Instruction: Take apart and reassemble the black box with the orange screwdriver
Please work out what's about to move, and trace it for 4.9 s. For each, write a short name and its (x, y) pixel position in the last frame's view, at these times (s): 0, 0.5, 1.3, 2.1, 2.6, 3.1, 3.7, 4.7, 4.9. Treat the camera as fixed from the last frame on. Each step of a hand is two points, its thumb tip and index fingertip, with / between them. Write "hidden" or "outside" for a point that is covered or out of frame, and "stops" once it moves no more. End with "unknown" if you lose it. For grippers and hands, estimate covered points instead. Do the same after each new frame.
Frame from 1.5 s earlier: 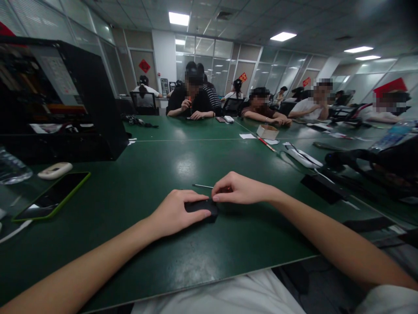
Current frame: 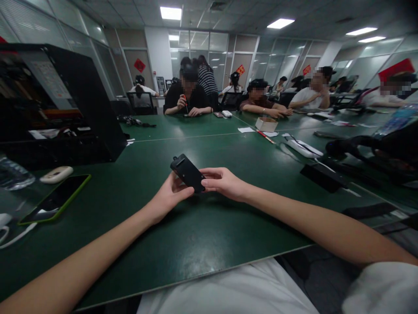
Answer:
black box with green circuit board: (188, 174) (180, 174) (175, 170) (176, 170) (174, 170) (175, 170) (173, 169) (176, 172) (171, 169)
orange and black screwdriver: (209, 183) (214, 183) (220, 163) (215, 173) (213, 170) (213, 170) (216, 166) (217, 173) (211, 172)
left hand: (197, 188)/(191, 171) (193, 177)/(192, 175) (193, 180)/(184, 173) (194, 181)/(183, 173) (192, 180)/(180, 172) (192, 181)/(180, 173) (190, 179)/(178, 174) (190, 183)/(178, 176) (188, 179)/(176, 173)
right hand: (201, 185)/(192, 175) (214, 186)/(213, 172) (222, 164)/(223, 159) (220, 176)/(217, 176) (221, 173)/(212, 168) (218, 176)/(213, 166) (217, 168)/(219, 160) (220, 172)/(222, 164) (217, 179)/(215, 162)

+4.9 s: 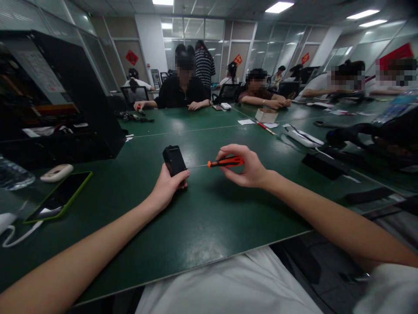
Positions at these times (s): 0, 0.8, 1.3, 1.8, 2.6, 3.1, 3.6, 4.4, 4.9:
black box with green circuit board: (174, 163) (174, 162) (178, 163) (182, 165) (182, 166) (183, 167) (183, 167) (181, 177) (184, 186)
orange and black screwdriver: (217, 163) (215, 165) (221, 154) (216, 162) (217, 163) (220, 161) (218, 164) (223, 159) (224, 169)
left hand: (191, 172)/(179, 167) (191, 171)/(178, 165) (193, 172)/(182, 166) (195, 176)/(184, 168) (196, 177)/(184, 169) (196, 178)/(185, 171) (195, 174)/(185, 171) (184, 165)/(179, 160) (186, 172)/(191, 168)
right hand: (221, 170)/(220, 153) (217, 174)/(217, 154) (222, 157)/(229, 150) (217, 168)/(220, 159) (221, 173)/(225, 148) (223, 164)/(226, 152) (223, 166)/(223, 163) (228, 150)/(229, 153) (227, 158)/(227, 160)

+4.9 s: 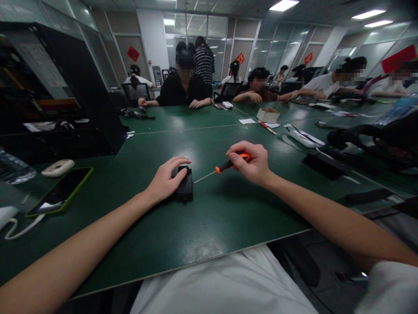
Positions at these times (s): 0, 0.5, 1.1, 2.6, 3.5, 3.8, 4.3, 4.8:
black box with green circuit board: (185, 183) (187, 191) stops
orange and black screwdriver: (225, 167) (229, 170) (224, 170) (219, 173) (210, 183) (210, 181) (202, 186) (201, 183)
left hand: (187, 170)/(193, 165) (187, 176)/(186, 185) (184, 172)/(187, 184) (184, 169)/(188, 182) (180, 168)/(189, 182) (182, 169)/(190, 182) stops
right hand: (229, 156)/(229, 158) (232, 158)/(234, 165) (225, 161)/(227, 166) (216, 181)/(219, 174) (205, 190)/(203, 187) (209, 187)/(205, 179) (204, 187)/(196, 176) (200, 187)/(193, 184)

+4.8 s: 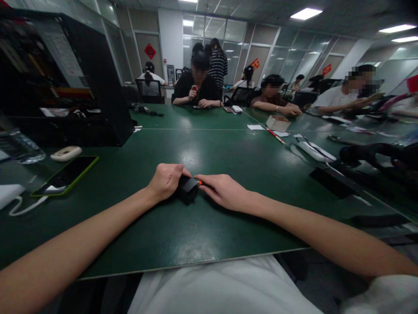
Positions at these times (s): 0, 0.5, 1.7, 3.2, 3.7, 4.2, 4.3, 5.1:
orange and black screwdriver: (201, 184) hidden (215, 192) stops
flat black box lid: hidden hidden hidden (194, 174) (194, 176) (195, 175) (195, 175) (191, 164)
left hand: (184, 165)/(192, 179) (176, 157)/(183, 174) (183, 164)/(188, 179) (192, 180)/(196, 171) (191, 176)/(197, 175) (191, 173)/(195, 171) (192, 173)/(195, 171) (185, 162)/(185, 161)
right hand: (200, 188)/(193, 184) (203, 184)/(196, 177) (200, 202)/(198, 179) (207, 178)/(206, 174) (206, 180)/(203, 178) (206, 180)/(205, 185) (206, 180)/(207, 186) (194, 201)/(189, 182)

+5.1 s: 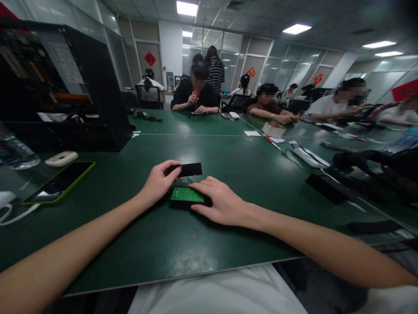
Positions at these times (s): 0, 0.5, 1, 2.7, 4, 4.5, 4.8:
black box with green circuit board: (188, 198) (280, 146) hidden hidden hidden (295, 162) (295, 160)
flat black box lid: (189, 170) (190, 174) (194, 175) (186, 184) hidden hidden hidden
left hand: (183, 169)/(183, 167) (185, 171)/(186, 171) (187, 176)/(191, 172) (196, 187)/(202, 178) (197, 190)/(204, 189) stops
right hand: (192, 208)/(187, 188) (278, 150)/(283, 145) unknown

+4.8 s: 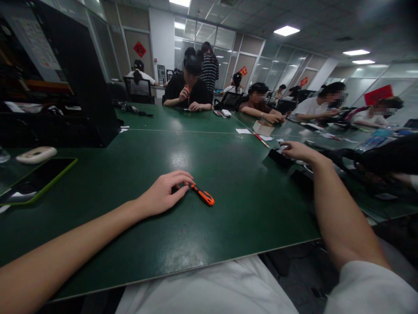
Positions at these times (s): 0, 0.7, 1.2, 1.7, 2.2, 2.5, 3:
orange and black screwdriver: (201, 193) (201, 193) (201, 193) (201, 193) (196, 199) (208, 189) (209, 146)
closed black box: hidden (301, 181) (217, 164) (182, 172) (184, 183) (187, 187) (188, 191)
left hand: (188, 187)/(196, 187) (188, 185)/(194, 185) (175, 176)/(185, 169) (179, 172)/(182, 163) (187, 186)/(189, 176) (189, 190)/(192, 180) (192, 193)/(194, 182)
right hand: (283, 152)/(280, 148) (304, 181)/(310, 183) (225, 168)/(225, 165) (192, 181)/(189, 175) (201, 207)/(204, 198) (212, 194)/(210, 186) (205, 148)/(207, 143)

